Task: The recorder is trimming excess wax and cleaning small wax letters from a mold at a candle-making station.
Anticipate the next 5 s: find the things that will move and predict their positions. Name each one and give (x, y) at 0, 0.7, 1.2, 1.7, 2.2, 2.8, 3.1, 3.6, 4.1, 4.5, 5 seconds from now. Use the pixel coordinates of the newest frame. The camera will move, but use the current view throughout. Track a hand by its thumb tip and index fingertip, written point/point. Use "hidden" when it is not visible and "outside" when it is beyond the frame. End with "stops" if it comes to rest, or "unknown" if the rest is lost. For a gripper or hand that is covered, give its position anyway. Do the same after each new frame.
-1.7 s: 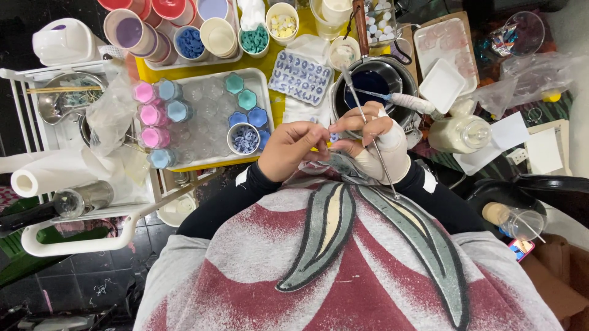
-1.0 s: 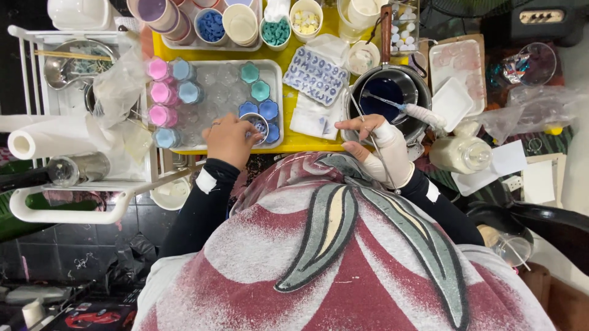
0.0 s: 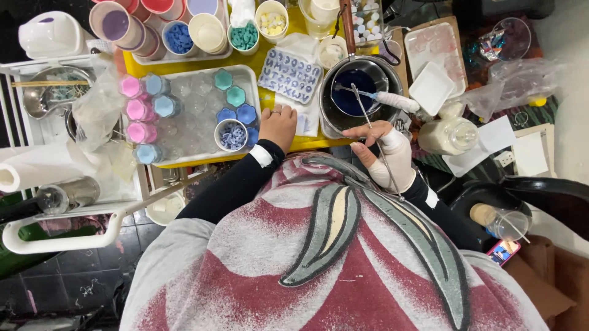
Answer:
small translucent silicone mold: (303, 123) (302, 125) (336, 136) (368, 132) (380, 127) (368, 126) (368, 125) (377, 124) (387, 109) (396, 109) (403, 108)
long thin metal scraping tool: (376, 141) (374, 134) (376, 131) (386, 128) (387, 129) (382, 126) (387, 122) (406, 133) (424, 158) (420, 145) (434, 135)
left hand: (291, 121)/(293, 113) (291, 129)/(291, 123) (323, 134)/(326, 118) (339, 139)/(334, 126) (345, 137)/(328, 114) (346, 139)/(328, 117) (341, 135)/(324, 114) (348, 138)/(346, 110) (350, 124)/(340, 101) (356, 125)/(347, 102) (362, 126)/(354, 104)
right hand: (354, 145)/(368, 144) (351, 137)/(366, 135) (344, 133)/(371, 136) (350, 131)/(378, 132) (352, 133)/(380, 134) (350, 127)/(375, 127) (352, 128)/(380, 125) (379, 139)/(394, 132) (407, 152)/(398, 145) (418, 144)/(404, 141) (444, 130)/(418, 134)

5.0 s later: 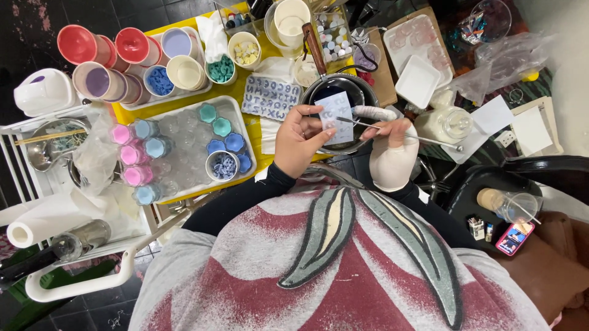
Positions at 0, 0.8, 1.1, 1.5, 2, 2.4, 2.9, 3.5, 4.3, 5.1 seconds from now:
small translucent silicone mold: (335, 119) (337, 122) (335, 123) (337, 127) (331, 121) (338, 121) (341, 123) (341, 125) (340, 125) (310, 115)
long thin metal scraping tool: (399, 132) (395, 128) (389, 128) (387, 128) (406, 131) (401, 134) (400, 135) (398, 134) (397, 139) (391, 138)
left hand: (330, 133)/(319, 112) (330, 136)/(321, 113) (330, 136)/(320, 113) (331, 139)/(324, 115) (327, 136)/(317, 112) (331, 135)/(324, 108) (334, 137)/(327, 111) (334, 139)/(328, 112) (335, 138)/(329, 112) (306, 130)/(293, 105)
right hand: (406, 127)/(384, 134) (402, 117)/(383, 130) (390, 116)/(374, 128) (390, 118)/(375, 128) (412, 124)/(389, 132) (404, 124)/(385, 134) (399, 126)/(383, 136) (398, 125)/(380, 135) (395, 133)/(380, 139) (376, 130)/(373, 134)

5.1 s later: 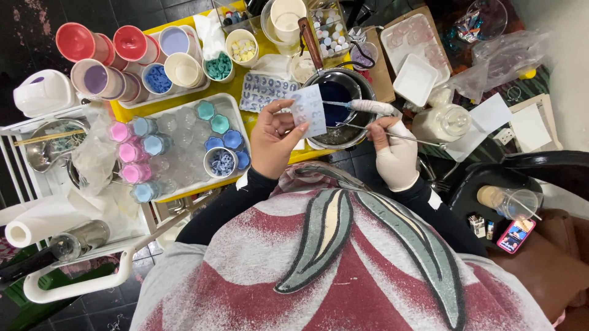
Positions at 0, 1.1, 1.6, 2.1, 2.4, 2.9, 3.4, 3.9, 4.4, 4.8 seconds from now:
small translucent silicone mold: (307, 111) (304, 118) (304, 119) (306, 119) (308, 120) (318, 126) (323, 135) (315, 133) (311, 134) (310, 130)
long thin metal scraping tool: (389, 134) (394, 143) (390, 151) (399, 137) (409, 144) (413, 137) (350, 115) (340, 121) (339, 119) (340, 116)
left hand: (304, 127)/(290, 102) (300, 132)/(287, 108) (300, 133)/(287, 110) (302, 133)/(289, 108) (305, 135)/(293, 110) (310, 138)/(294, 105) (313, 142)/(316, 126) (311, 136)/(308, 128) (307, 136)/(299, 133) (307, 135)/(297, 127)
right hand: (374, 126)/(371, 130) (387, 137)/(380, 139) (380, 149)/(377, 153) (400, 129)/(388, 136) (412, 137)/(400, 144) (414, 139)/(397, 130) (327, 135)/(348, 132) (317, 135)/(338, 126) (317, 134)/(337, 128) (313, 130)/(336, 127)

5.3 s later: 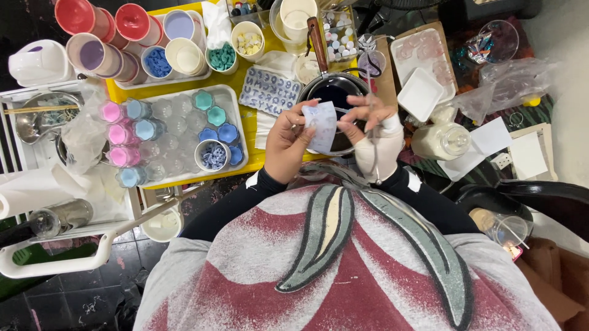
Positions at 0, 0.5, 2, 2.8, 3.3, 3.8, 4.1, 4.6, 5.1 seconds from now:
long thin metal scraping tool: (373, 120) (347, 120) (377, 107) (372, 103) (371, 111) (376, 111) (375, 116) (369, 140) (369, 137)
right hand: (341, 124)/(366, 123) (325, 128)/(343, 135) (357, 113)/(368, 113) (362, 108)/(367, 107) (351, 114)/(365, 113) (363, 111)/(371, 111) (356, 123)/(362, 102) (346, 156)/(364, 124) (405, 126)/(414, 131)

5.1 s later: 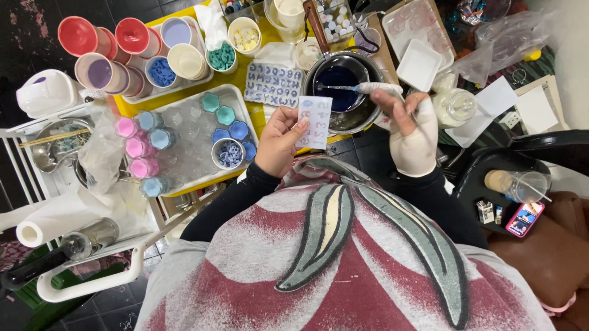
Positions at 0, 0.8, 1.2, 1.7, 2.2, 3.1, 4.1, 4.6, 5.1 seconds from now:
long thin metal scraping tool: (364, 122) (362, 117) (372, 126) (378, 84) (344, 114) (367, 113) (343, 111) (343, 109) (352, 108)
left hand: (303, 123)/(300, 119) (302, 119)/(298, 115) (305, 119)/(302, 114) (311, 122)/(305, 112) (310, 132)/(296, 91) (322, 137)/(318, 107) (319, 135)/(311, 116) (316, 137)/(305, 128) (324, 137)/(313, 125)
right hand: (397, 105)/(408, 109) (346, 135)/(353, 98) (359, 137)/(365, 118) (360, 123)/(371, 116) (320, 130)/(339, 123) (335, 131)/(359, 124) (320, 130)/(340, 121) (322, 129)/(340, 123) (328, 121)/(344, 126)

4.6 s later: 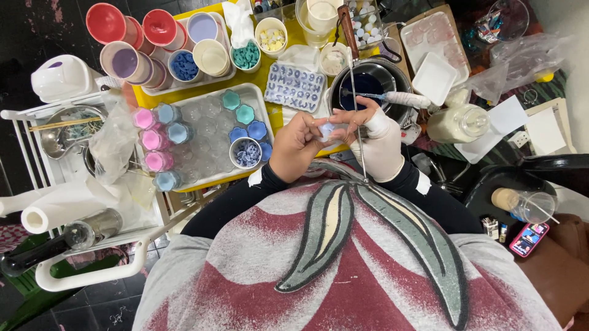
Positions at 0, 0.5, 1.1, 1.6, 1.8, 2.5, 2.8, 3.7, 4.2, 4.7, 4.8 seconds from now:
small translucent silicone mold: (327, 132) (333, 131) (317, 128) (317, 130) (318, 132) (310, 130) (318, 130) (348, 132) (352, 138) (343, 136) (342, 136)
long thin metal scraping tool: (357, 115) (366, 115) (382, 91) (361, 97) (348, 98) hidden hidden hidden hidden hidden hidden
left hand: (327, 141)/(317, 131) (335, 142)/(325, 129) (315, 134)/(305, 102) (315, 136)/(305, 105) (316, 138)/(307, 107) (307, 132)/(302, 114) (315, 131)/(309, 121) (346, 131)/(341, 127) (347, 134)/(344, 131) (337, 135)/(337, 128) (336, 135)/(338, 129)
right hand: (335, 134)/(352, 129) (341, 126)/(357, 132) (368, 98)/(375, 101) (362, 108)/(364, 109) (346, 115)/(352, 106) (332, 115)/(332, 107) (328, 129)/(326, 118) (353, 128)/(358, 113) (361, 126)/(359, 118) (355, 128)/(354, 117) (353, 129)/(353, 117)

